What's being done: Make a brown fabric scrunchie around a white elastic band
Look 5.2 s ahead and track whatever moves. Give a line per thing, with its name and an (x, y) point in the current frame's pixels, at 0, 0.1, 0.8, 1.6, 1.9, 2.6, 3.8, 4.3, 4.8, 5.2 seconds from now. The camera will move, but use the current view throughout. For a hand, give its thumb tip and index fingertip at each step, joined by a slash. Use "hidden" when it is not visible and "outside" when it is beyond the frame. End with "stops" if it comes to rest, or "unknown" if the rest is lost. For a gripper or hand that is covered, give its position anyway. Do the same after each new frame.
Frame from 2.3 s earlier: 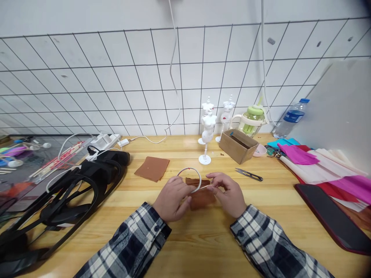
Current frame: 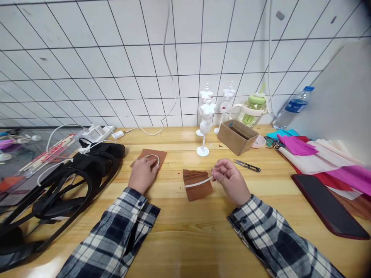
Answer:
white tape strip: (198, 183) (199, 181) (202, 176) (199, 176) (195, 177) (192, 180) (193, 179) (193, 178) (196, 178) (197, 177)
left hand: (158, 162)/(157, 160) (164, 163)/(166, 159) (191, 181)/(194, 190) (190, 188)/(205, 178) (195, 188)/(200, 187) (192, 185)/(199, 186) (189, 187)/(197, 192) (193, 186)/(201, 182) (200, 189)/(208, 184) (196, 191)/(202, 178)
right hand: (215, 173)/(219, 167) (213, 173)/(216, 167) (214, 169)/(219, 158) (205, 181)/(202, 181) (197, 185)/(196, 186) (198, 187)/(191, 182) (199, 189)/(189, 183) (200, 187)/(194, 179) (200, 185)/(197, 183) (202, 182)/(198, 182)

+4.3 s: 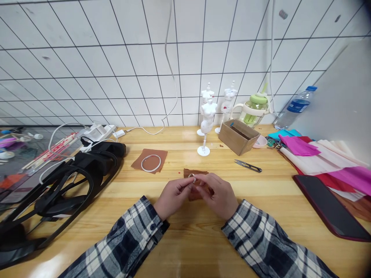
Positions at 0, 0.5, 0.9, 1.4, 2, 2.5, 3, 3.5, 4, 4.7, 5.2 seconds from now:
white tape strip: (193, 178) (196, 178) (197, 176) (196, 178) (194, 179) (194, 181) (195, 183) (194, 180) (194, 182) (200, 183) (202, 173)
left hand: (193, 186)/(201, 182) (200, 188)/(208, 184) (196, 190)/(202, 178) (198, 189)/(205, 187) (190, 188)/(197, 191) (194, 186)/(199, 190) (195, 189)/(199, 192) (191, 189)/(197, 193) (193, 187)/(200, 188) (189, 192)/(197, 195) (180, 182)/(181, 186)
right hand: (200, 187)/(194, 179) (201, 184)/(197, 183) (202, 182)/(198, 181) (200, 184)/(197, 184) (196, 188)/(194, 188) (197, 187)/(194, 186) (198, 187)/(196, 188) (195, 189)/(193, 190) (197, 188)/(195, 187) (206, 180)/(206, 182) (215, 171)/(216, 172)

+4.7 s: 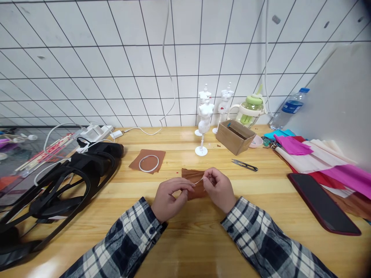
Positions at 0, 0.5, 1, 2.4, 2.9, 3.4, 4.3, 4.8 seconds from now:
white tape strip: (198, 182) (200, 172) (200, 173) (246, 129) hidden hidden hidden hidden
left hand: (187, 191)/(194, 193) (178, 181)/(179, 186) (176, 185)/(174, 191) (183, 187)/(178, 192) (183, 190)/(179, 193) (184, 191)/(180, 196) (180, 173)/(182, 161) (195, 187)/(196, 182)
right hand: (204, 179)/(204, 181) (212, 171)/(213, 171) (215, 170)/(215, 171) (253, 131)/(254, 131) (234, 151)/(232, 146) (200, 186)/(198, 184) (206, 175)/(203, 178) (200, 184)/(197, 184)

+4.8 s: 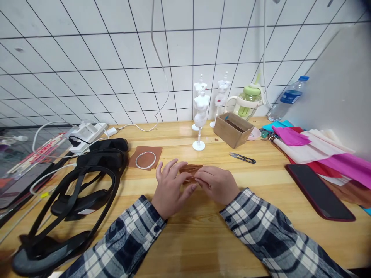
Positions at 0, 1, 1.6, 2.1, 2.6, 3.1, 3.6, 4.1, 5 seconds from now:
creased brown fabric piece: (191, 173) (193, 177) (195, 170) (195, 170) (197, 173) (189, 181) (190, 187) (186, 190) (183, 196)
left hand: (192, 182)/(193, 177) (168, 168)/(170, 174) (181, 170)/(183, 175) (192, 183)/(193, 189) (181, 175)/(186, 175) (188, 181)/(179, 175) (187, 187)/(183, 188) (186, 182)/(180, 183) (188, 180)/(174, 178)
right hand: (197, 179)/(194, 180) (199, 183)/(191, 179) (219, 169)/(210, 153) (194, 182)/(193, 183) (209, 164)/(203, 160) (204, 177)/(207, 148) (197, 185)/(192, 158) (196, 185)/(190, 180) (201, 186)/(185, 180)

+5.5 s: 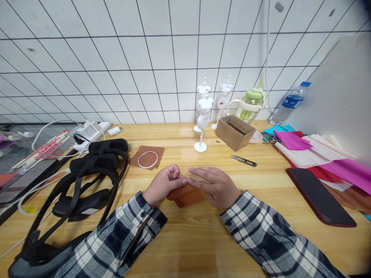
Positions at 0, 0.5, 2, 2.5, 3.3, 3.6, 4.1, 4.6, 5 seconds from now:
creased brown fabric piece: (187, 195) (183, 193) (192, 192) (190, 185) (192, 187) (194, 192) (199, 156) (193, 175) (192, 177)
left hand: (189, 181)/(175, 177) (189, 180)/(176, 179) (183, 182)/(180, 179) (182, 180)/(179, 181) (180, 184)/(179, 187) (182, 183)/(181, 186) (167, 164)/(158, 165) (187, 188)/(184, 183) (185, 185)/(183, 182)
right hand: (203, 188)/(187, 181) (202, 181)/(188, 180) (200, 178)/(199, 179) (201, 180)/(197, 174) (204, 176)/(200, 175) (201, 182)/(201, 182) (209, 168)/(208, 170) (203, 183)/(201, 183) (200, 185)/(198, 185)

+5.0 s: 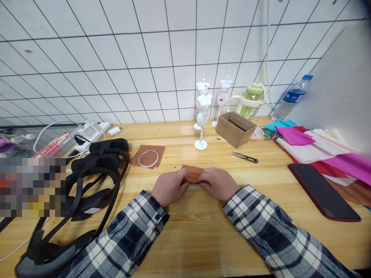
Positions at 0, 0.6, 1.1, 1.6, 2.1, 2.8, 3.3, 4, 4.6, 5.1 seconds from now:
creased brown fabric piece: (192, 175) (193, 176) (193, 177) (193, 177) (194, 176) (194, 194) (194, 187) stops
left hand: (186, 183)/(184, 180) (185, 183)/(183, 179) (185, 180)/(181, 177) (185, 180)/(181, 176) (186, 182)/(183, 181) (184, 186)/(176, 179) (183, 181)/(180, 178) (181, 181)/(182, 184) (182, 179)/(180, 181) (186, 174)/(191, 176)
right hand: (201, 183)/(199, 183) (204, 182)/(201, 179) (205, 180)/(205, 182) (206, 180)/(207, 180) (205, 182)/(202, 181) (204, 181)/(201, 181) (205, 181)/(201, 180) (207, 180)/(202, 181) (212, 175)/(202, 168) (204, 172)/(199, 167)

